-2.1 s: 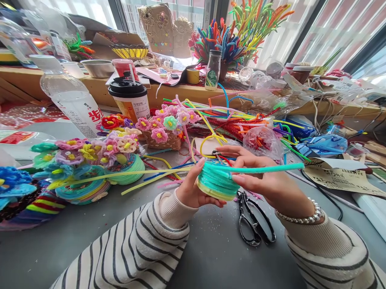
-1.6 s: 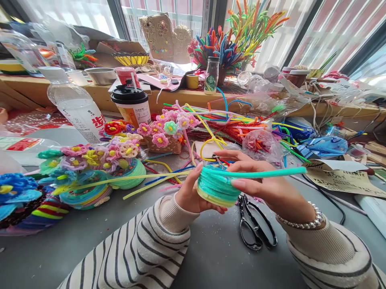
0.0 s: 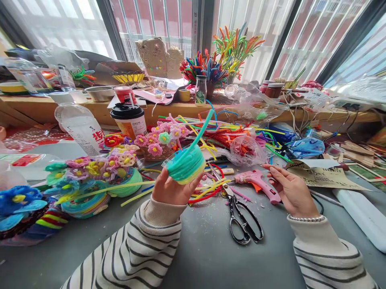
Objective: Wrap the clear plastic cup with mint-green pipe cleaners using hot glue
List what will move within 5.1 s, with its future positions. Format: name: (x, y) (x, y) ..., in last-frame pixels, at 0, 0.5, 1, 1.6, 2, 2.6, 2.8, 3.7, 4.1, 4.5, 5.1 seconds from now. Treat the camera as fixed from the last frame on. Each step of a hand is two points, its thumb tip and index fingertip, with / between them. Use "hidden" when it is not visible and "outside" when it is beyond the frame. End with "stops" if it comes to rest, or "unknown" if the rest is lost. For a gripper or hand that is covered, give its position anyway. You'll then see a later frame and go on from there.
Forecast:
plastic cup wrapped in mint-green and yellow pipe cleaners: (186, 165) (189, 165) (191, 166) (199, 170) (205, 177) (208, 179) stops
pink hot glue gun: (256, 180) (256, 180) (256, 180) (265, 169) (251, 157) (249, 158) (249, 158) (253, 158) (256, 159) (260, 159) (264, 159)
left hand: (166, 165)/(187, 154) (172, 163)/(190, 154) (174, 162)/(194, 157) (187, 167)/(199, 162) (195, 166)/(209, 169) (198, 169)/(211, 171) (198, 169)/(211, 171) (199, 169)/(211, 170) stops
right hand: (269, 169)/(264, 167) (274, 173)/(272, 177) (260, 179)/(263, 178) (263, 179)/(272, 173) (244, 169)/(262, 157) (240, 171)/(258, 160) (240, 171)/(257, 160) (246, 172)/(261, 163) (250, 172)/(264, 164) (253, 171)/(267, 164) (257, 172)/(271, 164)

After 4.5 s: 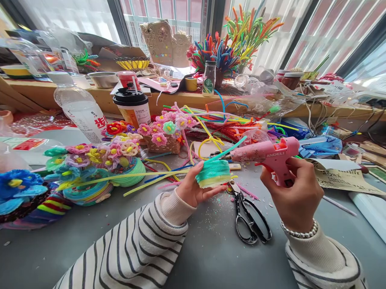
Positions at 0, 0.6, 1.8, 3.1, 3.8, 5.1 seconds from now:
pink hot glue gun: (273, 154) (278, 155) (291, 158) (294, 157) (272, 178) (272, 178)
left hand: (205, 162)/(214, 162) (205, 161)/(215, 162) (201, 164)/(222, 165) (197, 165)/(221, 164) (201, 167)/(218, 162) (197, 165)/(219, 162)
right hand: (264, 168)/(281, 160) (269, 168)/(286, 161) (280, 174)/(297, 167) (283, 171)/(299, 164) (271, 172)/(280, 159) (254, 161)/(257, 165)

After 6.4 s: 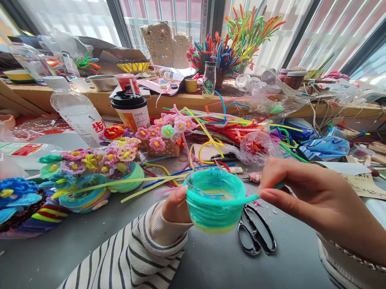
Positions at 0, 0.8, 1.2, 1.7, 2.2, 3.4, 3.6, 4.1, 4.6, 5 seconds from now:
plastic cup wrapped in mint-green and yellow pipe cleaners: (216, 201) (216, 191) (214, 183) (212, 182) (213, 183) (219, 182) (225, 173) (221, 174) (219, 179) (220, 174)
left hand: (190, 187)/(225, 180) (189, 174)/(219, 170) (196, 174)/(223, 173) (206, 181)/(223, 173) (206, 182)/(223, 172) (210, 181)/(222, 170) (209, 178)/(202, 160) (219, 193)/(223, 191) (218, 193)/(222, 193) (219, 194)/(226, 191)
right hand: (258, 194)/(265, 202) (246, 186)/(253, 192) (238, 182)/(245, 189) (235, 184)/(242, 191) (235, 185)/(241, 193) (235, 182)/(237, 187) (238, 178)/(238, 181) (231, 186)/(232, 188) (232, 185)/(227, 181) (232, 186)/(228, 188)

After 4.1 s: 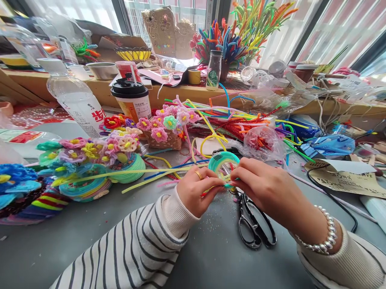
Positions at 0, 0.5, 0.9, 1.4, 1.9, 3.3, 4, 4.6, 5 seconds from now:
plastic cup wrapped in mint-green and yellow pipe cleaners: (224, 168) (221, 172) (223, 168) (230, 162) (235, 160) (248, 183) (227, 174) (216, 173) (214, 172)
left hand: (221, 186)/(226, 185) (220, 187)/(224, 187) (221, 188)/(228, 184) (220, 185)/(213, 160) (203, 171)/(180, 144) (209, 174)/(202, 162) (212, 177)/(212, 159) (218, 180)/(228, 167) (218, 179)/(226, 167)
right hand: (234, 179)/(234, 181) (235, 179)/(230, 174) (235, 180)/(230, 182) (240, 174)/(234, 174) (245, 167)/(240, 168) (279, 175)/(278, 182) (244, 172)/(243, 177) (232, 176)/(230, 179) (230, 177)/(227, 179)

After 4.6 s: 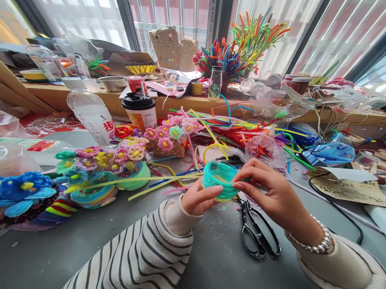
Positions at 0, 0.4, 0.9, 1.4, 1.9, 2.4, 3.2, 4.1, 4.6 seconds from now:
plastic cup wrapped in mint-green and yellow pipe cleaners: (220, 181) (218, 180) (216, 177) (207, 170) (207, 171) (206, 173) (210, 174) stops
pink hot glue gun: (307, 204) (307, 204) (307, 204) (307, 204) (287, 186) hidden hidden hidden hidden
left hand: (223, 188)/(232, 175) (222, 186)/(230, 175) (218, 183)/(224, 166) (203, 171)/(211, 161) (198, 165)/(212, 166) (199, 164)/(214, 171) (201, 167)/(219, 175) stops
right hand: (235, 184)/(234, 187) (234, 185)/(231, 187) (234, 197)/(228, 176) (284, 185)/(293, 190) (274, 187)/(282, 192) (258, 167)/(276, 158) (247, 170)/(267, 162) (253, 170)/(272, 164) (256, 171)/(276, 165)

